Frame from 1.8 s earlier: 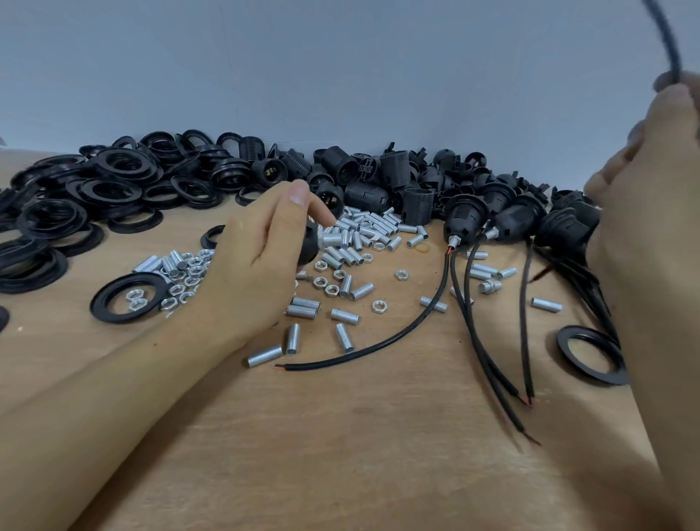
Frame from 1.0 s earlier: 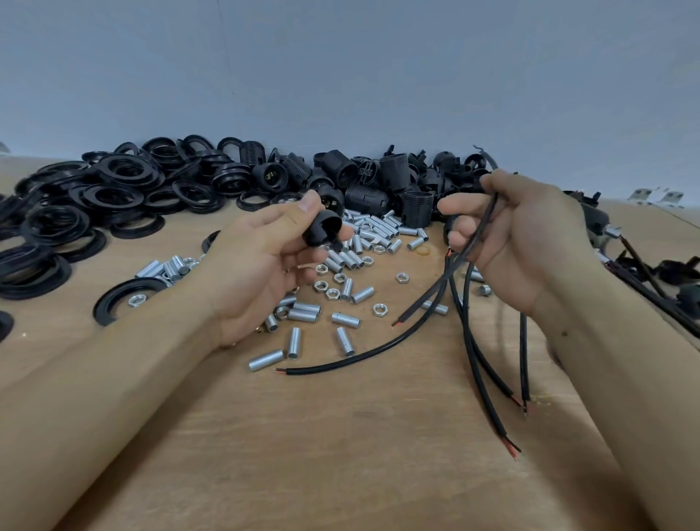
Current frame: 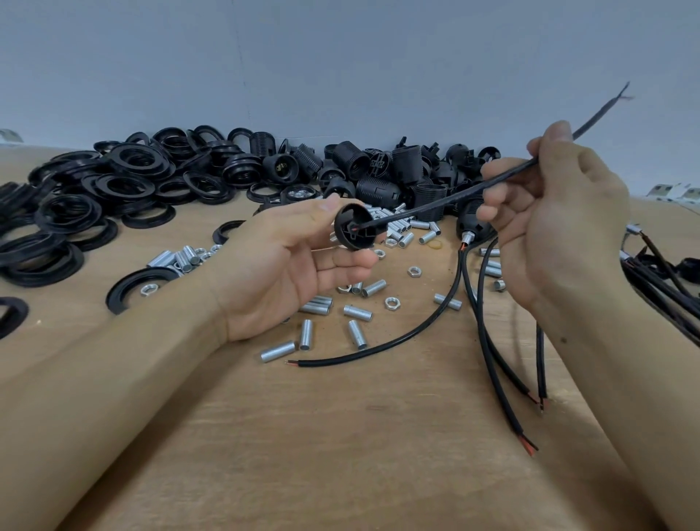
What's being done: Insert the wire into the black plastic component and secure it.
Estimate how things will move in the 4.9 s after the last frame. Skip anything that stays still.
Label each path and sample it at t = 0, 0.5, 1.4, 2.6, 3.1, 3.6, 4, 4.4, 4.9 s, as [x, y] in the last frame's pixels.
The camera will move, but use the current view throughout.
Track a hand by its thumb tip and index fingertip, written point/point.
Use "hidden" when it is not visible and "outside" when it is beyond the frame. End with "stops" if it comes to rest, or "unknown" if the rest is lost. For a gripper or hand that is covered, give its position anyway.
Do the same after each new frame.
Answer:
black two-core cable: [501, 177] [500, 183] [569, 365] [512, 375] [510, 374] [522, 375] [508, 375] stops
black socket cap with metal fitting: [354, 227] [378, 231] [495, 204] [391, 256] [401, 257] [425, 240] [427, 245] stops
black threaded socket body: hidden hidden [282, 230] [305, 249] [329, 268] [314, 245] [322, 252] [324, 255] [328, 260]
left hand: [339, 203]/[372, 214] [378, 241]/[372, 205] [300, 218]/[302, 209] [331, 213]/[348, 227] [353, 219]/[366, 229] [319, 180]/[334, 231] [319, 164]/[347, 237] [324, 166]/[348, 235] [325, 171]/[351, 241]
right hand: [559, 125]/[529, 149] [421, 180]/[406, 208] [475, 174]/[459, 189] [369, 237]/[378, 240] [379, 226]/[378, 236] [360, 231]/[364, 243] [359, 237]/[371, 257] [362, 238]/[377, 256] [364, 244]/[378, 261]

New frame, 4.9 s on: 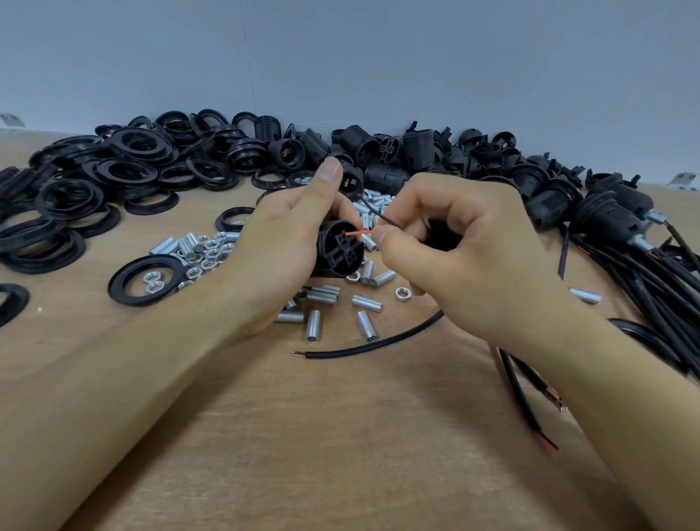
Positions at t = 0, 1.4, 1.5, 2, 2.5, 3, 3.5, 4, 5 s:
black two-core cable: [525, 370] [373, 244] [371, 243] [378, 229] [376, 241] [375, 246] [371, 249] [363, 255] [360, 254]
black socket cap with metal fitting: [441, 234] [411, 258] [409, 256] [427, 249] [422, 253] [420, 255] [412, 261] [404, 273] [402, 270]
black threaded socket body: [337, 247] [337, 261] [340, 268] [335, 254] stops
left hand: [334, 153]/[362, 227] [341, 176]/[355, 252] [341, 180]/[354, 256] [331, 159]/[356, 241] [328, 158]/[358, 242] [321, 157]/[351, 240] [327, 160]/[359, 245] [324, 161]/[354, 238] [323, 165]/[358, 241]
right hand: [376, 231]/[391, 248] [359, 247]/[374, 267] [357, 245]/[376, 265] [365, 241]/[376, 255] [367, 251]/[386, 267] [364, 260]/[381, 276] [359, 263]/[373, 275] [348, 259]/[375, 288] [348, 265]/[365, 304]

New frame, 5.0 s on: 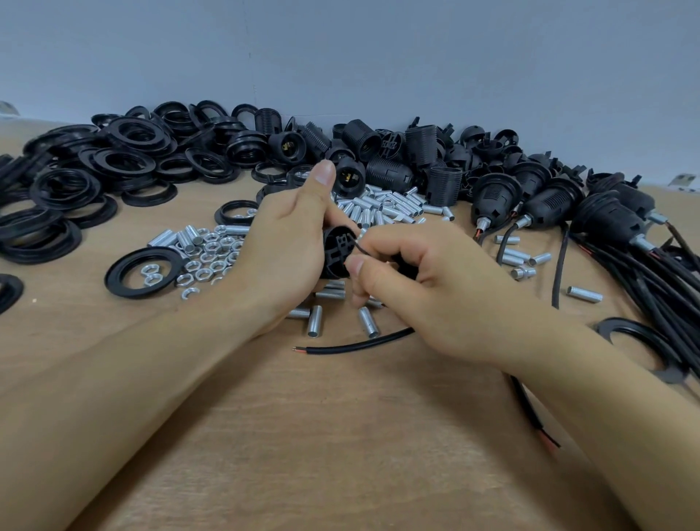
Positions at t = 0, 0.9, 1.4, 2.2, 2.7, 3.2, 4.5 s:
black two-core cable: [363, 249] [358, 250] [360, 258] [360, 249] [529, 374] [528, 370] [355, 239]
black socket cap with metal fitting: [406, 266] [422, 242] [418, 249] [423, 243] stops
black threaded socket body: [338, 251] [339, 244] [343, 246] [339, 238] [335, 236] stops
left hand: [327, 158]/[361, 236] [319, 148]/[358, 232] [323, 153]/[351, 225] [311, 144]/[347, 214] [309, 138]/[353, 218] [306, 132]/[352, 215] [298, 131]/[347, 213]
right hand: [351, 260]/[368, 300] [364, 231]/[362, 241] [363, 240]/[370, 261] [368, 237]/[369, 251] [364, 229]/[367, 246] [362, 232]/[367, 258] [365, 220]/[356, 223]

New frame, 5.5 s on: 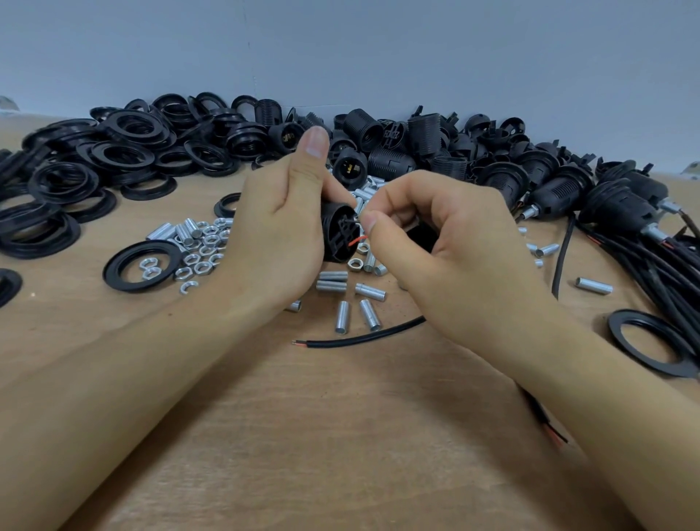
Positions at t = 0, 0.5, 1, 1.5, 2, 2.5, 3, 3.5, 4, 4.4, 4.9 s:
black two-core cable: [357, 241] [365, 230] [538, 372] [527, 360] [535, 351] [539, 359] [547, 361] [432, 235] [429, 228] [538, 372] [423, 235]
black socket cap with metal fitting: [422, 235] [412, 240] [403, 212] [380, 213] [376, 220] [384, 215] [381, 215] [374, 210] [362, 212] [367, 213] [371, 226]
black threaded socket body: [338, 231] [340, 231] [325, 206] [333, 194] [341, 204] [338, 203] [333, 205] [333, 195] [316, 197] [320, 207] [331, 223]
left hand: [311, 128]/[348, 209] [314, 125]/[348, 206] [320, 176]/[346, 187] [333, 127]/[353, 168] [337, 136]/[353, 180] [336, 165]/[360, 183] [322, 156]/[367, 159] [301, 148]/[343, 149] [289, 151]/[341, 164] [298, 162]/[345, 173] [303, 173]/[346, 173]
right hand: [363, 218]/[361, 230] [362, 245]/[353, 224] [395, 247]/[367, 168] [388, 231]/[356, 195] [380, 236]/[352, 201] [365, 240]/[366, 179] [375, 242]/[360, 182] [363, 232]/[354, 171] [352, 240]/[360, 180] [360, 236]/[359, 195] [367, 242]/[363, 204]

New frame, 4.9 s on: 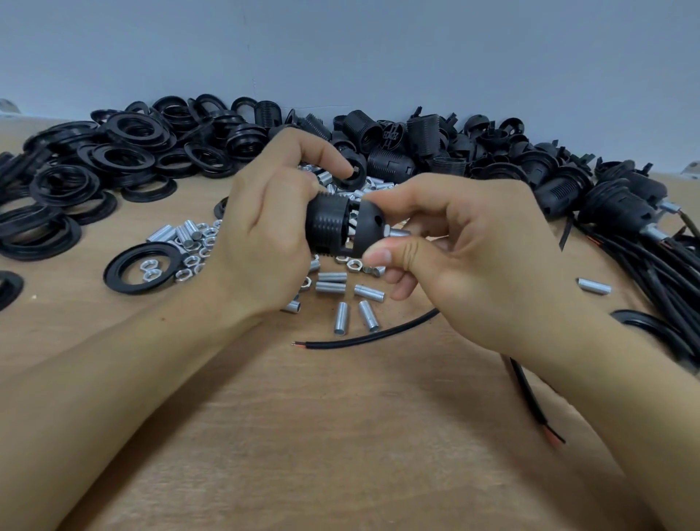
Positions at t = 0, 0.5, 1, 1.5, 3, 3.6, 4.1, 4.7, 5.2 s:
black two-core cable: [421, 237] [428, 235] [559, 338] [560, 358] [548, 360] [541, 361] [550, 360] stops
black socket cap with metal fitting: [370, 228] [371, 228] [432, 178] [445, 152] [420, 194] [423, 206] [417, 207] [413, 220] [415, 216]
black threaded socket body: [329, 224] [336, 229] [395, 167] [418, 126] [373, 189] [381, 202] [381, 196] [375, 211] [381, 206]
black plastic shade ring: [227, 208] [227, 208] [249, 204] [277, 151] [342, 176] [355, 197] [354, 186] [353, 205] [360, 200]
left hand: [302, 175]/[344, 175] [306, 175]/[350, 174] [270, 200]/[254, 191] [298, 157]/[278, 112] [339, 138]/[390, 164] [367, 154]/[367, 191] [344, 189]/[356, 139] [242, 71]/[321, 112] [278, 99]/[330, 137]
right hand: [365, 244]/[361, 206] [369, 247]/[361, 221] [448, 189]/[438, 179] [463, 176]/[444, 169] [384, 223]/[418, 180] [390, 229]/[423, 194] [377, 231]/[419, 199] [373, 243]/[417, 212] [377, 242]/[417, 208]

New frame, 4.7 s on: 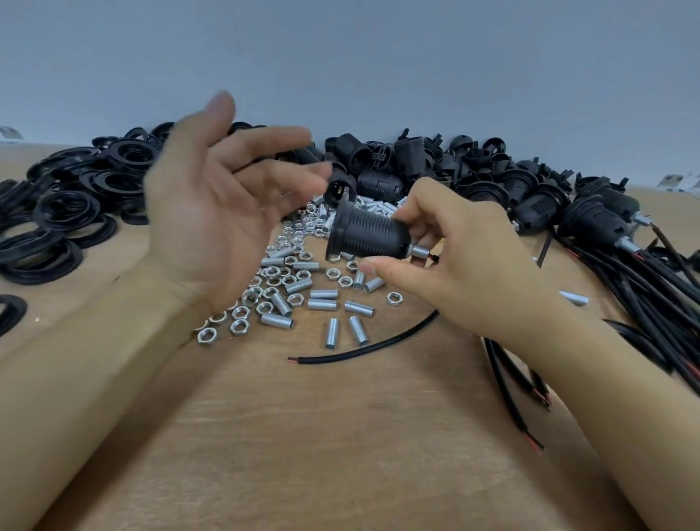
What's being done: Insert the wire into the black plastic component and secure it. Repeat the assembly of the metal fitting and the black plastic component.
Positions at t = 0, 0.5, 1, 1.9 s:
black two-core cable: [527, 374] [525, 372] [531, 367] [609, 383]
black socket cap with metal fitting: [397, 240] [399, 236] [413, 211] [552, 202]
black threaded socket body: [362, 232] [367, 227] [381, 201] [547, 190]
black plastic shade ring: [340, 228] [347, 223] [366, 196] hidden
left hand: [236, 111]/[309, 143] [269, 133]/[319, 163] [289, 147]/[333, 170] [311, 234]/[314, 240]
right hand: [361, 262]/[401, 232] [363, 261]/[401, 228] [378, 231]/[408, 203] [523, 189]/[527, 187]

